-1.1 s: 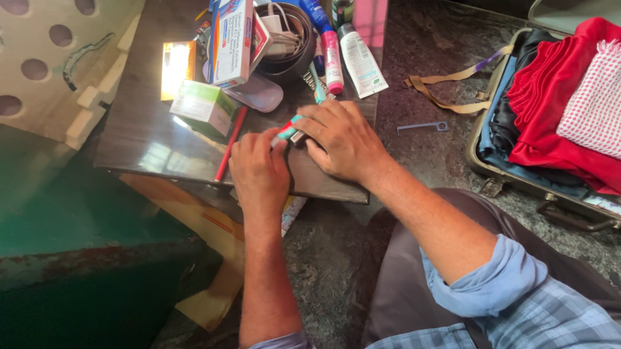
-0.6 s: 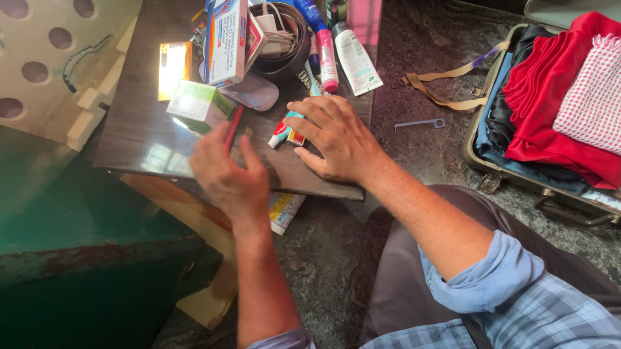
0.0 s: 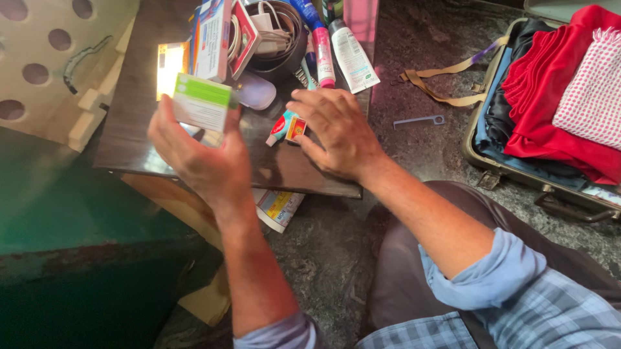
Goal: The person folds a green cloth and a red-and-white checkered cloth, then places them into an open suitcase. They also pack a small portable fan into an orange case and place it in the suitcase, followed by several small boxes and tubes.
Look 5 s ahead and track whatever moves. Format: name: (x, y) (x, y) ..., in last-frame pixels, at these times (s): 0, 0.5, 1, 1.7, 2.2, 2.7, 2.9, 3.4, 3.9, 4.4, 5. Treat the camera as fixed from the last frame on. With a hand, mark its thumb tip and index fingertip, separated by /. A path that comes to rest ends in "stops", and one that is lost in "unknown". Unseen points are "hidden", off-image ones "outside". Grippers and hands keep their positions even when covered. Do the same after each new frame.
small green and white carton: (203, 104) (473, 115) outside outside outside (610, 175) (610, 177) outside outside outside outside
left hand: (235, 107)/(164, 94) (470, 149)/(441, 87) outside (547, 170)/(554, 153) (555, 178)/(557, 163) (601, 191)/(561, 149) (601, 185)/(551, 148) (583, 189)/(577, 175) (601, 183)/outside (599, 184)/(611, 174) (572, 195)/(578, 181)
right hand: (297, 140)/(288, 102) (468, 151)/(510, 66) outside outside outside (613, 197)/outside (604, 190)/outside outside outside (617, 194)/outside outside

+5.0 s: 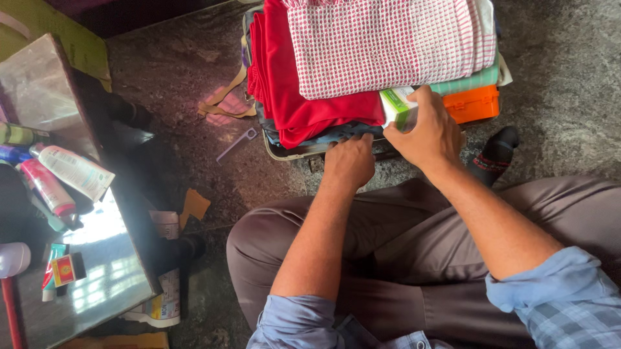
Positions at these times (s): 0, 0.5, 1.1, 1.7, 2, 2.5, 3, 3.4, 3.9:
small green and white carton: (399, 107) (423, 116) outside outside outside outside stops
left hand: (368, 156)/(366, 142) (370, 146)/(372, 141) outside (402, 1)/outside (406, 6)/outside (402, 3)/(394, 4) (391, 5)/outside (363, 57)/(338, 11) (204, 163)/(158, 123)
right hand: (390, 128)/(415, 99) (429, 137)/(438, 93) outside outside (437, 3)/outside outside (418, 3)/outside (383, 53)/(372, 23) (227, 153)/(201, 125)

